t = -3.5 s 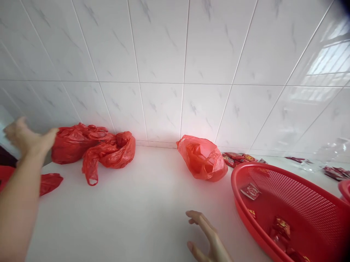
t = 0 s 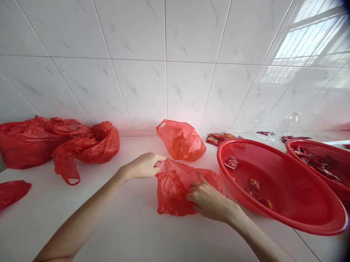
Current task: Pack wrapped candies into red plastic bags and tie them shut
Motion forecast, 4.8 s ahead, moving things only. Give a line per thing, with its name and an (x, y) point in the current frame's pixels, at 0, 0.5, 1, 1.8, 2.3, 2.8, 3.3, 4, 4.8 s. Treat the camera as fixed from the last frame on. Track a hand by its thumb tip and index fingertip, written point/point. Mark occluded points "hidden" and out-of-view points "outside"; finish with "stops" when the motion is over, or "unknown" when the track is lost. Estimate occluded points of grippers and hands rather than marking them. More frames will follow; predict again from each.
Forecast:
thin red plastic bag: (180, 188) (181, 193) (181, 185) (182, 178) (180, 177) (182, 178) stops
right hand: (197, 200)/(194, 210) (183, 234)/(182, 198) (184, 214)/(185, 185) (196, 184)/(198, 184) (196, 181)/(194, 185) (198, 193)/(198, 183) (203, 191)/(200, 183) (200, 186)/(199, 182) unknown

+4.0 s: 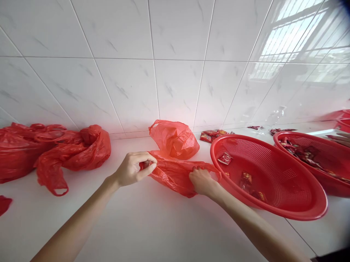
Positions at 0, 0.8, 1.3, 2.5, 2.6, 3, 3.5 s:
handful of wrapped candies: (247, 183) (247, 183) (226, 162) (229, 155) (236, 165) (226, 168) (217, 163)
left hand: (155, 166)/(154, 170) (165, 173)/(169, 174) (168, 170)/(173, 171) (167, 170)/(172, 170) (167, 170)/(171, 170) stops

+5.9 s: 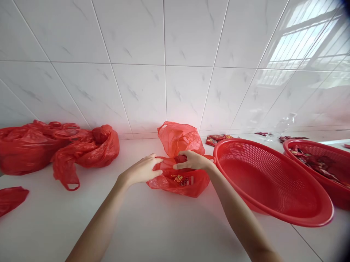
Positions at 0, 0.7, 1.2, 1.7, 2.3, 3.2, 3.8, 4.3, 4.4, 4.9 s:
thin red plastic bag: (179, 180) (187, 176) (187, 176) (187, 176) (187, 176) (187, 176) (187, 176) (181, 177) (181, 175) (183, 171)
red candy packet: (181, 159) (185, 150) (190, 149) (192, 147) (189, 145) (192, 147) (193, 157) (176, 173) stops
left hand: (162, 171)/(165, 164) (182, 152)/(179, 159) (184, 151)/(177, 162) (181, 149)/(173, 162) (180, 147)/(192, 154) (182, 149)/(187, 145) (172, 158)/(173, 155) unknown
right hand: (176, 169)/(182, 164) (187, 144)/(188, 144) (197, 141)/(198, 143) (198, 141)/(199, 145) (198, 141)/(196, 143) (199, 145)/(196, 148) (194, 152)/(197, 159) (188, 167)/(184, 164) (191, 167)/(186, 161) (214, 164)/(206, 157)

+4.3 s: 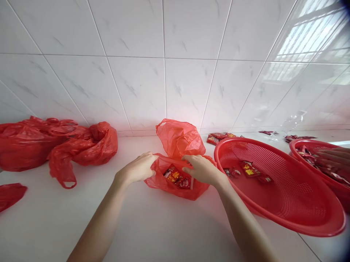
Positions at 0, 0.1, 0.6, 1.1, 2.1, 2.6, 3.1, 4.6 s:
thin red plastic bag: (178, 179) (178, 178) (180, 174) (181, 170) (178, 183) (174, 184) (177, 192) (181, 184)
handful of wrapped candies: (183, 183) (183, 183) (183, 183) (175, 173) hidden hidden hidden hidden
right hand: (186, 167)/(183, 164) (190, 168)/(185, 161) (214, 166)/(206, 158) (218, 144)/(216, 137) (173, 171)/(179, 139) (196, 139)/(192, 152) (171, 169)/(182, 176) (184, 143)/(189, 166)

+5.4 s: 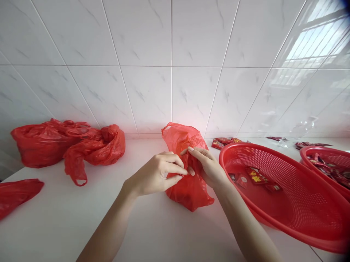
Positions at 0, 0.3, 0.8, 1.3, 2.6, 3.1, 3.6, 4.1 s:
thin red plastic bag: (189, 188) (188, 187) (192, 181) (180, 178) (190, 178) (183, 186) (178, 173) (180, 181)
left hand: (179, 175)/(191, 178) (180, 167)/(184, 169) (186, 157)/(193, 148) (185, 150)/(190, 154) (184, 152)/(187, 155) (185, 152)/(182, 153) (164, 138)/(161, 139) (179, 149)/(176, 148)
right hand: (190, 147)/(183, 155) (188, 149)/(182, 157) (194, 148)/(200, 160) (191, 154)/(187, 154) (188, 153)/(187, 157) (183, 159)/(191, 156) (190, 170)/(193, 169) (179, 167)/(183, 169)

